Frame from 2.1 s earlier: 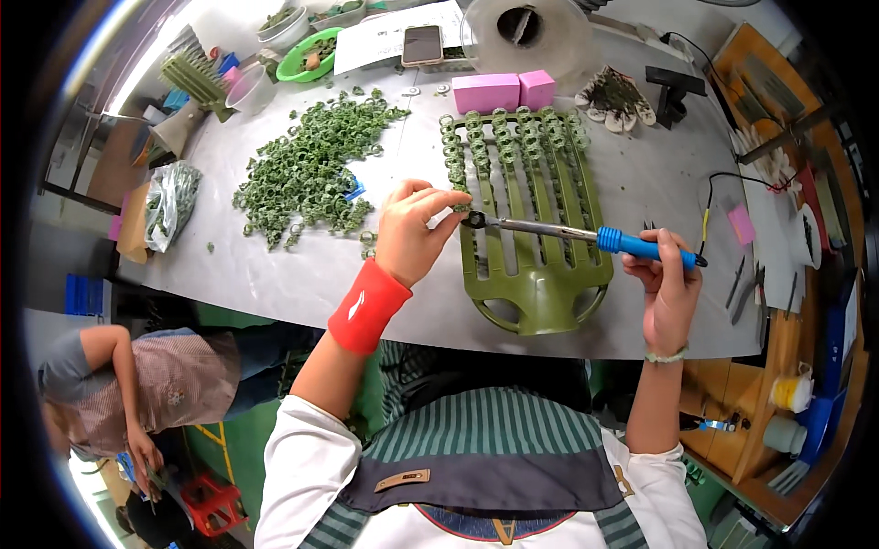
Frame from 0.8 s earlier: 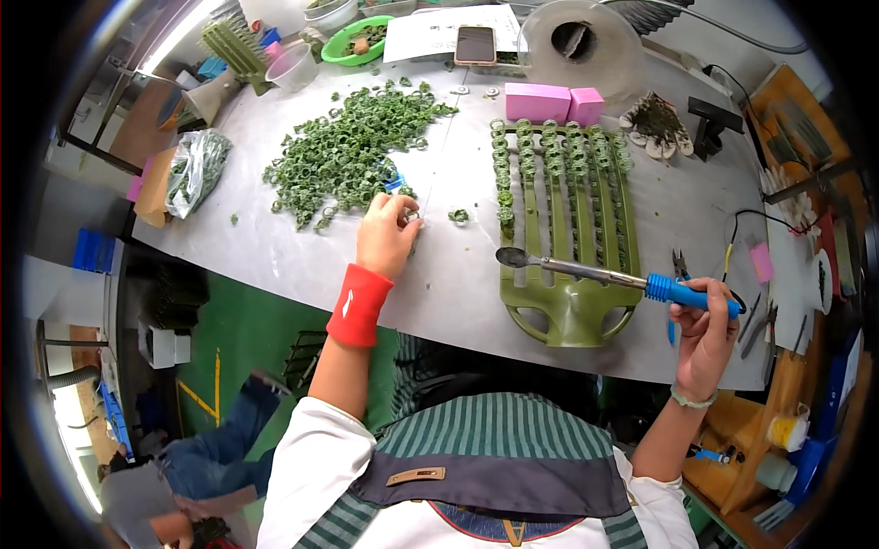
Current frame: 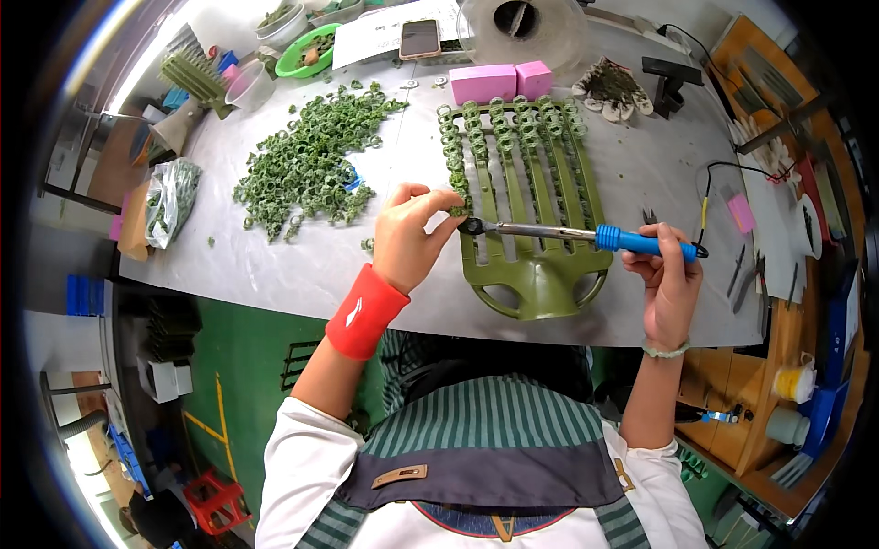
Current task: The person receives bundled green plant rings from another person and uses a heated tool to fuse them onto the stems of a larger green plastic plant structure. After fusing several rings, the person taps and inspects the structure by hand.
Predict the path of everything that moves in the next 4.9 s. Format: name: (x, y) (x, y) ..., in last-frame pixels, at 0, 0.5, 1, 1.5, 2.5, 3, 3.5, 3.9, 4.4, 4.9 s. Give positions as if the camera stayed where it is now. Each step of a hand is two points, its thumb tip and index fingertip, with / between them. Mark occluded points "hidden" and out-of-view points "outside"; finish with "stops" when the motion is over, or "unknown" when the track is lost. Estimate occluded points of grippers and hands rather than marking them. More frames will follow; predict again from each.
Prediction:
blue-handled soldering iron: (588, 235) (598, 244) (596, 254) (598, 251) (624, 261) (619, 210) (594, 191) (596, 193) (617, 218) (621, 219)
green plastic plant ring: hidden hidden (371, 245) (451, 233) (463, 235) stops
green plastic plant ring: (368, 246) (368, 246) (368, 246) (368, 246) (368, 246) (420, 184) (475, 158) (473, 163) (483, 163) (483, 163)
left hand: (456, 219)/(458, 201) (455, 223)/(459, 202) (368, 248)/(376, 233) (454, 243)/(462, 220) (416, 211)/(429, 185) (429, 186)/(432, 173) (476, 167)/(482, 153) (477, 169)/(483, 155) (367, 205)/(363, 180) (377, 196)/(376, 182)
right hand: (668, 229)/(646, 231) (687, 236)/(667, 238) (693, 241)/(671, 247) (690, 242)/(669, 244) (717, 254)/(698, 257) (708, 215)/(688, 215) (673, 195)/(656, 197) (674, 196)/(656, 197) (705, 216)/(686, 219) (716, 218)/(693, 221)

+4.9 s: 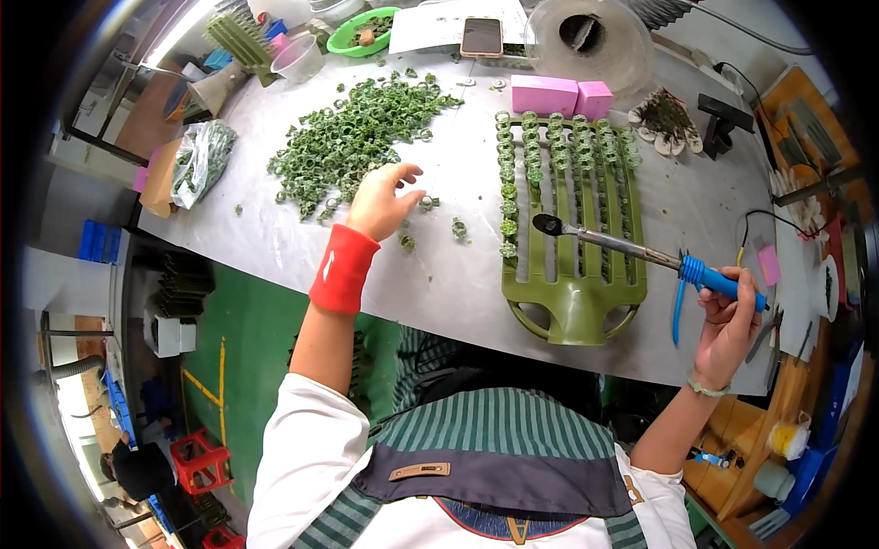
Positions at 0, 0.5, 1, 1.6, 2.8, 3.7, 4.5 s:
blue-handled soldering iron: (662, 258) (663, 259) (648, 243) (649, 247) (649, 256) (658, 282) (646, 264)
green plastic plant ring: (429, 203) (430, 187) (528, 191) (526, 195) hidden (535, 193) (535, 193)
left hand: (420, 191)/(420, 176) (441, 195)/(445, 186) (526, 196)/(538, 181) (530, 200)/(537, 185) (529, 215)/(541, 201) (410, 220)/(391, 222) (533, 236)/(543, 222)
right hand: (750, 275)/(729, 273) (747, 277)/(729, 273) (725, 259)/(708, 256) (729, 260)/(712, 256) (726, 269)/(708, 267) (744, 290)/(723, 293) (723, 274)/(705, 273)

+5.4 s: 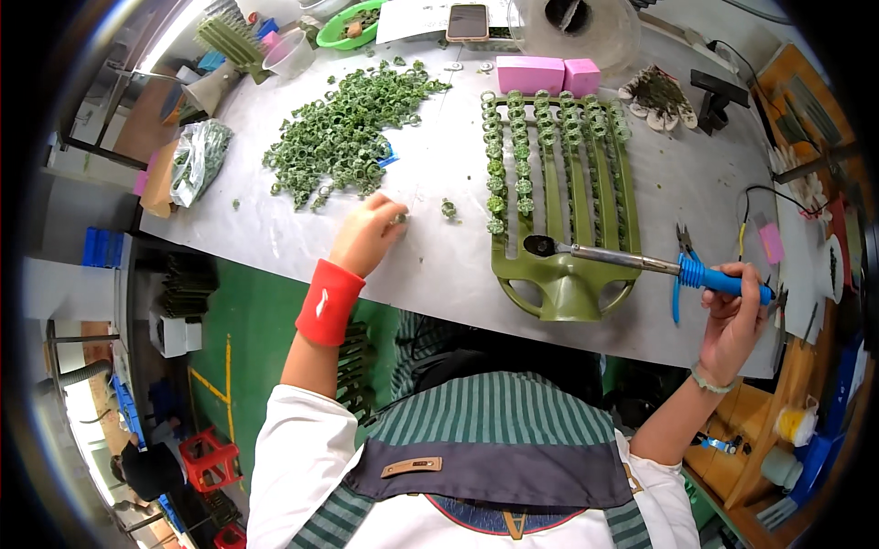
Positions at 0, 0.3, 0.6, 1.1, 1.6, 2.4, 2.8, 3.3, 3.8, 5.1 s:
blue-handled soldering iron: (659, 266) (662, 263) (656, 259) (649, 257) (673, 275) (674, 217) (654, 198) (675, 223) (676, 232) (655, 213)
green plastic plant ring: (400, 217) (441, 211) (516, 223) (524, 227) stops
green plastic plant ring: (448, 209) (448, 209) (448, 209) (448, 209) (448, 209) (518, 155) (539, 153) (546, 157) stops
left hand: (399, 229)/(406, 213) (448, 223)/(454, 199) (511, 232)/(525, 213) (518, 236)/(530, 220) (428, 212)/(441, 194) (519, 166)/(530, 149) (545, 160)/(550, 146) (533, 138)/(533, 120) (402, 133)/(402, 128) (542, 180)/(549, 165)
right hand: (751, 271)/(732, 273) (752, 269)/(733, 270) (743, 262)/(724, 264) (730, 257)/(710, 259) (758, 278)/(738, 279) (754, 238)/(736, 236) (727, 215)/(709, 214) (756, 240)/(739, 238) (763, 246)/(742, 246) (728, 225)/(709, 226)

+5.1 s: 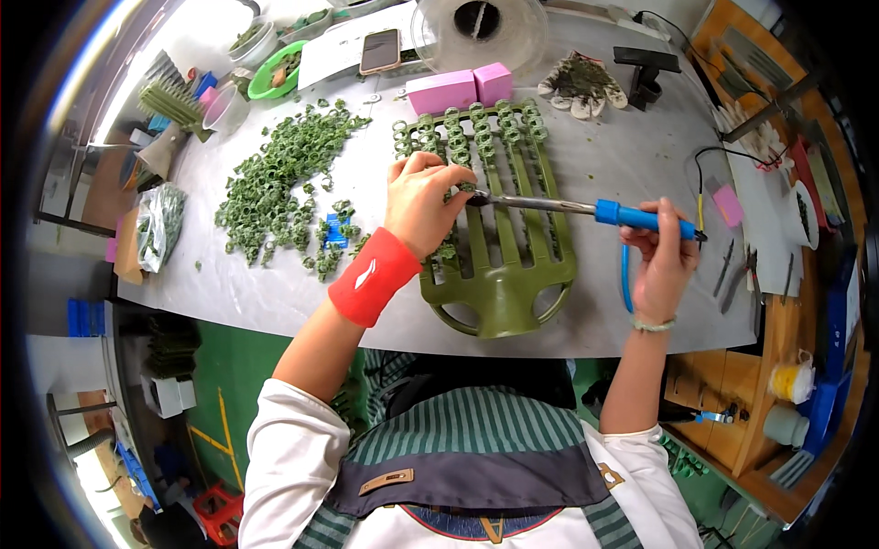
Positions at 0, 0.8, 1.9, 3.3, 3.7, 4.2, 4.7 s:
blue-handled soldering iron: (584, 209) (608, 233) (613, 241) (597, 232) (620, 253) (619, 258) (616, 250)
green plastic plant ring: hidden (332, 172) (475, 206) hidden hidden (473, 206) (473, 206)
green plastic plant ring: hidden hidden hidden hidden hidden (331, 193) (469, 234)
left hand: (465, 197)/(469, 181) (330, 171)/(336, 164) (468, 206)/(469, 189) (475, 230)/(481, 214) (478, 229)/(480, 208) (340, 187)/(344, 183) (461, 251)/(471, 232)
right hand: (666, 204)/(646, 209) (707, 226)/(684, 232) (706, 233)/(688, 237) (684, 224)/(665, 229) (712, 237)/(693, 243) (716, 239)/(693, 248) (708, 233)/(687, 241)

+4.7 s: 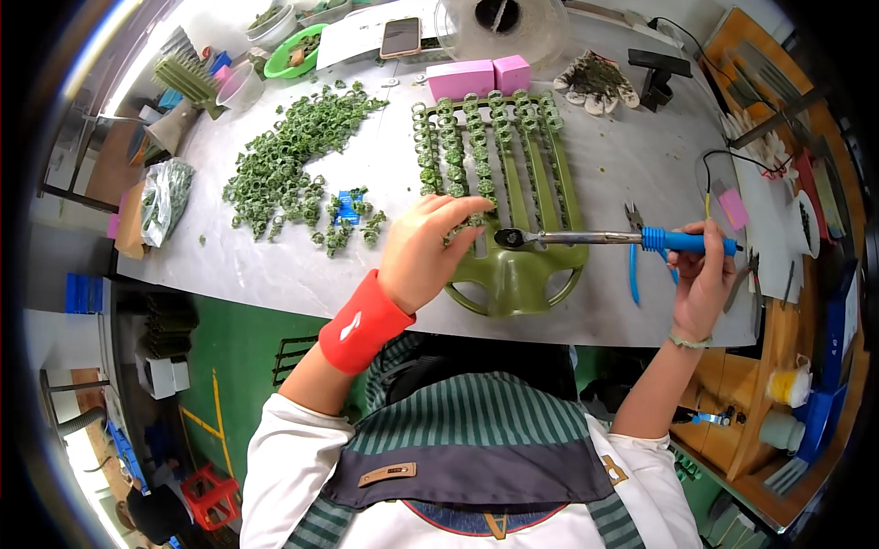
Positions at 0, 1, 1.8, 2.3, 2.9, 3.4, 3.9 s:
blue-handled soldering iron: (625, 237) (636, 250) (628, 184) (615, 178) (636, 208) (641, 207) (623, 194)
green plastic plant ring: hidden (360, 194) (492, 144) (502, 150) stops
green plastic plant ring: hidden hidden hidden hidden hidden (459, 158) (510, 165)
left hand: (475, 230)/(486, 211) (357, 198)/(363, 184) (493, 158)/(497, 140) (505, 159)/(510, 144) (326, 180)/(327, 165) (461, 174)/(466, 158) (509, 175)/(514, 159)
right hand: (713, 225)/(693, 232) (729, 235)/(709, 241) (710, 189)/(691, 192) (689, 180)/(672, 186) (724, 208)/(705, 210) (727, 210)/(710, 213) (701, 199)/(683, 204)

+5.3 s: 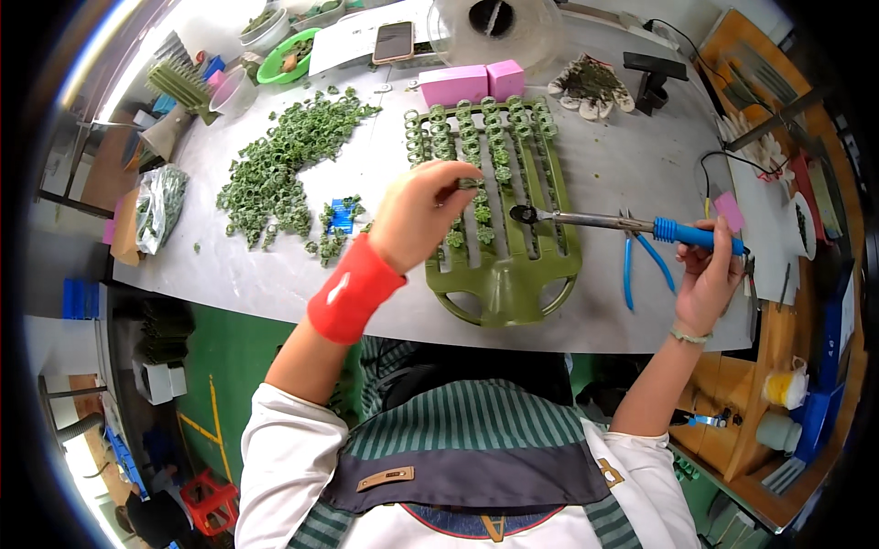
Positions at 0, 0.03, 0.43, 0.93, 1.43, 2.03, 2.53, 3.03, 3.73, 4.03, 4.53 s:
blue-handled soldering iron: (636, 225) (635, 224) (621, 214) (640, 236) (639, 240) (641, 237) (633, 233) (638, 237) (647, 250) (646, 248) (624, 238)
green plastic plant ring: (468, 183) (478, 186) (506, 193) stops
green plastic plant ring: hidden hidden hidden hidden (343, 185) (489, 213) (507, 209) (507, 211) (510, 211) (510, 211) hidden
green plastic plant ring: hidden hidden hidden hidden hidden hidden hidden hidden (358, 201) (491, 228) (512, 229)
left hand: (465, 195)/(472, 178) (479, 196)/(487, 179) (503, 200)/(510, 184) (490, 183)/(491, 160) (343, 185)/(346, 178) (477, 224)/(492, 210) (507, 218)/(513, 202) (505, 220)/(511, 206) (366, 210)/(364, 189) (489, 242)/(499, 223) (513, 236)/(519, 223)
right hand: (723, 224)/(703, 226) (721, 223)/(702, 225) (700, 214)/(681, 218) (727, 233)/(708, 238) (732, 236)/(710, 239) (730, 233)/(709, 237) (714, 230)/(695, 235) (720, 233)/(701, 236) (736, 243)/(713, 249) (733, 242)/(711, 247) (705, 229)/(686, 235)

